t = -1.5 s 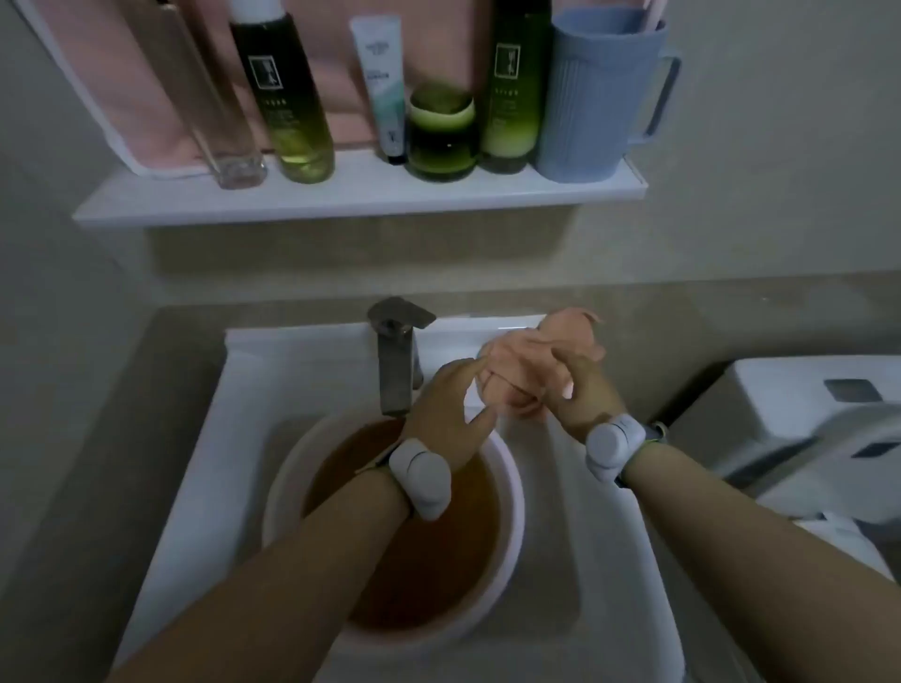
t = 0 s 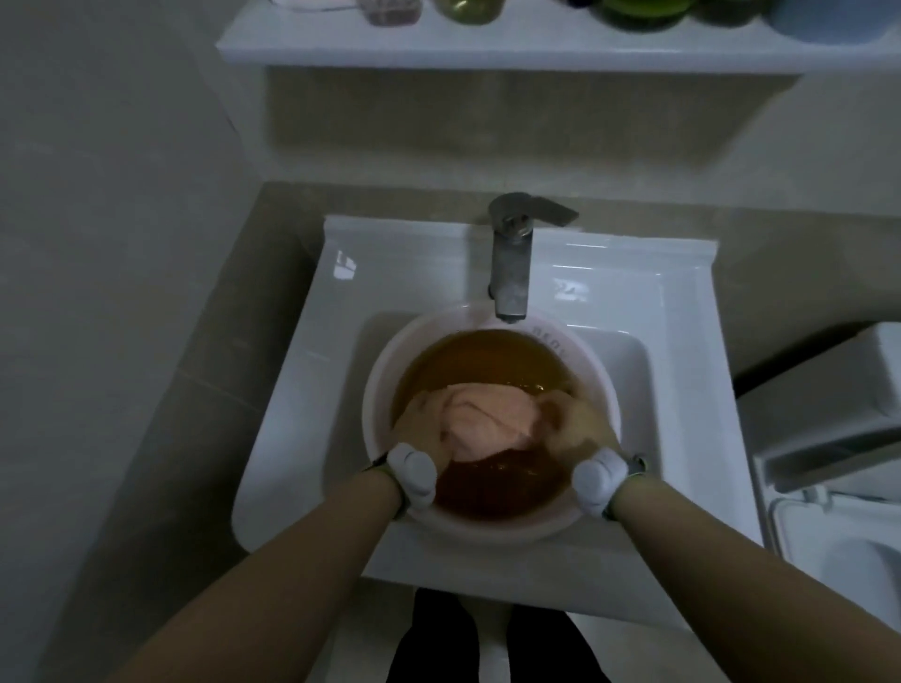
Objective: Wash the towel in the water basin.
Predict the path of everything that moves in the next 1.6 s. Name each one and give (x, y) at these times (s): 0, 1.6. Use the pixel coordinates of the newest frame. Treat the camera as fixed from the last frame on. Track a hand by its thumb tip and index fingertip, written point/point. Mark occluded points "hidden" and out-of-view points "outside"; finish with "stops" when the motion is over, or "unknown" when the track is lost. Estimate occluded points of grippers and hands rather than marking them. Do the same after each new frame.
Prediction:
left hand: (454, 424)/(451, 387) (452, 407)/(436, 410)
right hand: (538, 416)/(533, 396) (495, 411)/(516, 397)

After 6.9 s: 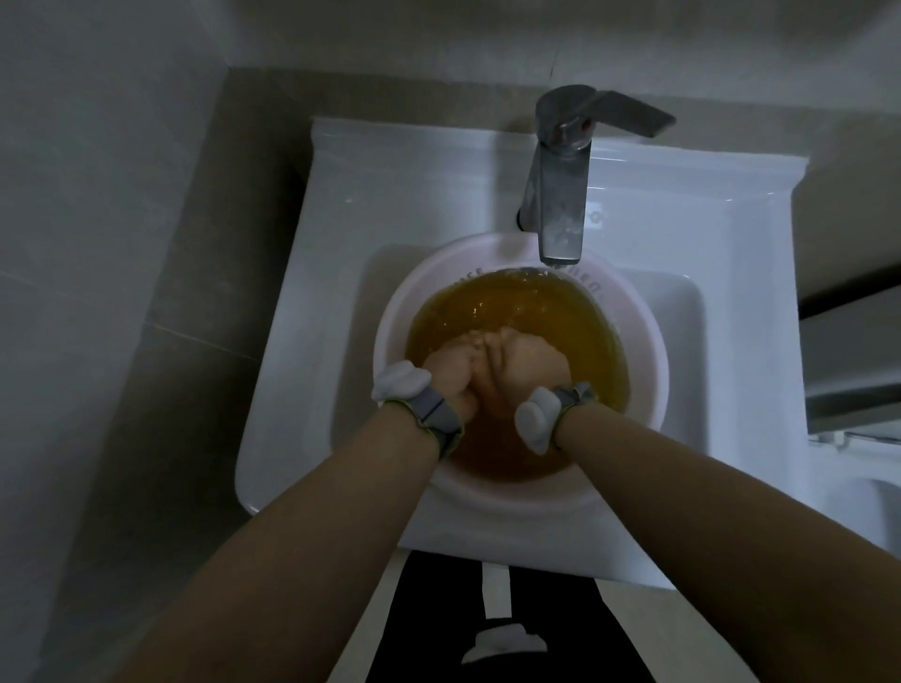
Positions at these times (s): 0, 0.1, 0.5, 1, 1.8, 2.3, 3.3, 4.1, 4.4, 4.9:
pink towel: (486, 375) (495, 372) (493, 376) (512, 372) (504, 370) (499, 382) (515, 335) (526, 387) (528, 364) (508, 364)
right hand: (486, 335)/(498, 342) (511, 338)/(519, 333) (502, 366)/(511, 369) (536, 350)/(534, 330) (549, 358)/(547, 355) (501, 311)/(494, 306) (518, 341)/(525, 303) (521, 322)/(513, 330) (510, 335)/(507, 327) (513, 320)/(497, 328)

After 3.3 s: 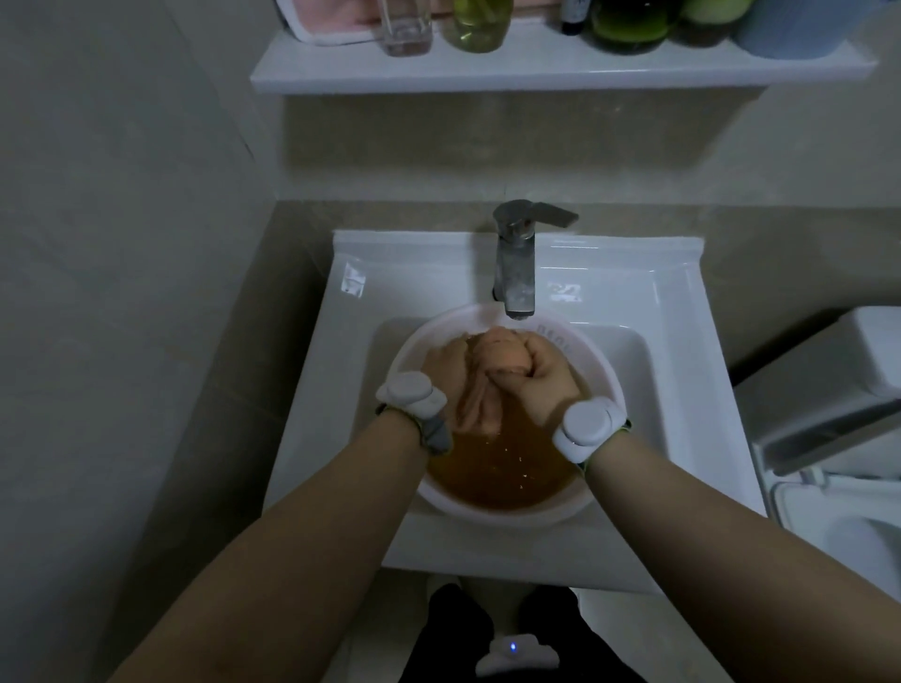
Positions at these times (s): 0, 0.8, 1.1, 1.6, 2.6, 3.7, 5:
pink towel: (493, 369) (506, 410) (507, 396) (490, 394) (504, 405) (472, 384) (450, 356)
left hand: (476, 350)/(486, 364) (503, 372)/(517, 390) (530, 413)/(519, 384) (510, 400)/(510, 417) (513, 402)/(487, 388) (479, 406)/(469, 418) (434, 360)/(441, 353)
right hand: (494, 371)/(498, 343) (497, 359)/(491, 366) (491, 373)/(489, 370) (490, 358)/(480, 368) (502, 376)/(500, 370) (467, 359)/(469, 361) (484, 354)/(471, 340)

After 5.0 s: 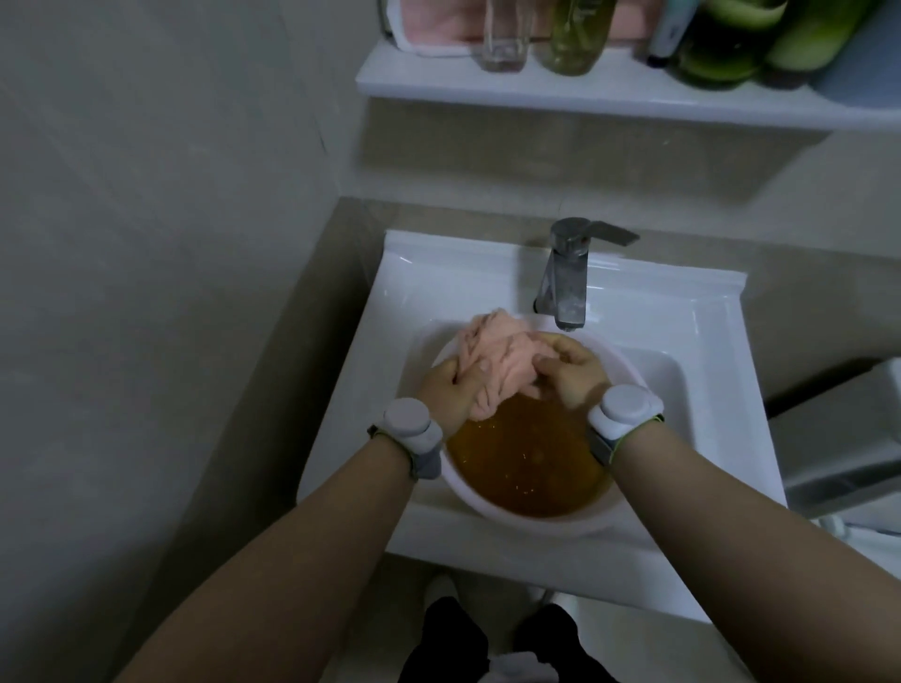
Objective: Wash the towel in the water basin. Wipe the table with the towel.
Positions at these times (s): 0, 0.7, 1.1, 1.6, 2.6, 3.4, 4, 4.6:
pink towel: (500, 359) (400, 324) (331, 499) outside hidden hidden hidden hidden
left hand: (487, 360)/(491, 356) (351, 291)/(377, 284) (256, 495)/(288, 470) outside unknown
right hand: (533, 361)/(522, 346) (480, 308)/(455, 307) (369, 462)/(384, 484) outside unknown

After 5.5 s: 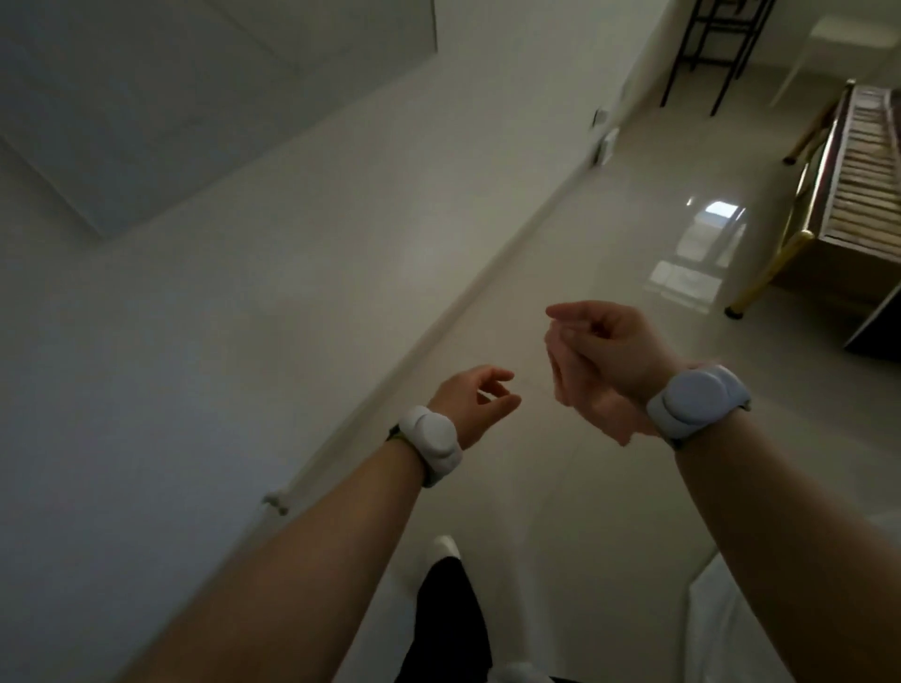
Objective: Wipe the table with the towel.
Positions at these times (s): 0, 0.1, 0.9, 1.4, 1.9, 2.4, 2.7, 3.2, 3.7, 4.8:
pink towel: (583, 387) (583, 351) (654, 168) (678, 100) (696, 56) (735, 17) (735, 10) outside outside outside
left hand: (517, 397)/(511, 375) (526, 376)/(514, 368) (584, 171)/(588, 183) (616, 92)/(615, 94) (658, 30)/(646, 40) (699, 6)/(693, 13) outside outside outside outside
right hand: (567, 327)/(550, 315) (585, 279)/(569, 260) (725, 119)/(718, 105) (756, 61)/(747, 57) (743, 51)/(746, 51) (792, 2)/(786, 7) outside outside outside outside

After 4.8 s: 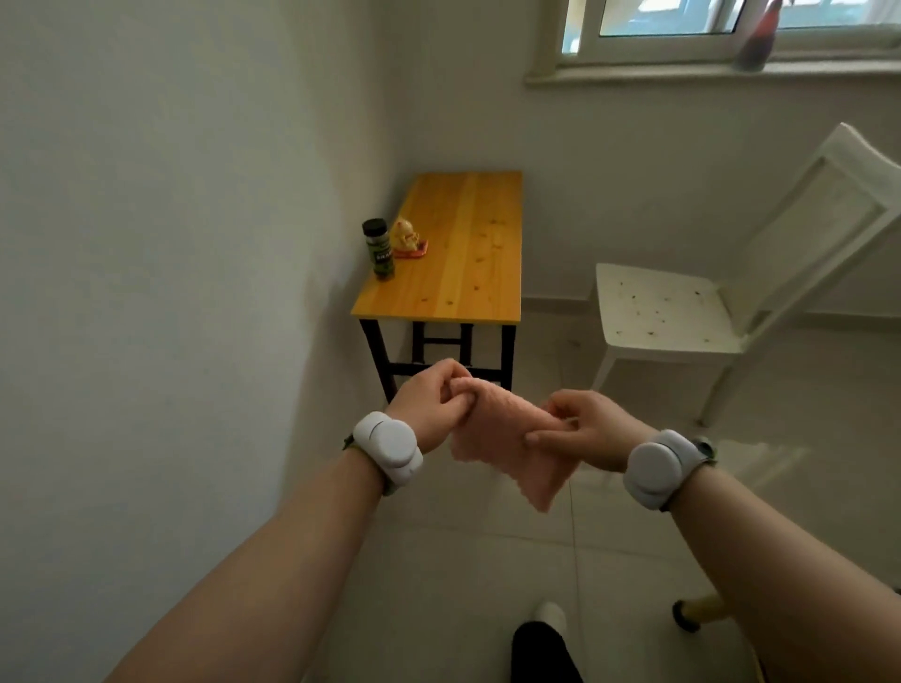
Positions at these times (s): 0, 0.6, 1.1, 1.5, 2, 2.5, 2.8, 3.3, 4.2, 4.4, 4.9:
pink towel: (510, 437) (504, 321) (495, 284) (444, 297) (444, 295) (443, 290) (375, 298) (380, 292) (492, 258) (465, 271) (452, 263)
left hand: (469, 391)/(473, 388) (434, 318)/(423, 310) (418, 313)/(402, 301) (418, 322)/(401, 306) (413, 322)/(397, 304) (365, 317)/(350, 304) (353, 317)/(339, 304) (361, 295)/(349, 297) (459, 302)/(436, 280) (457, 303)/(432, 281) (459, 294)/(433, 287)
right hand: (525, 437)/(540, 431) (507, 303)/(506, 304) (494, 297)/(493, 285) (442, 322)/(434, 311) (445, 315)/(437, 315) (444, 312)/(434, 308) (384, 319)/(360, 307) (386, 308)/(372, 298) (489, 274)/(483, 262) (472, 286)/(459, 281) (463, 276)/(446, 271)

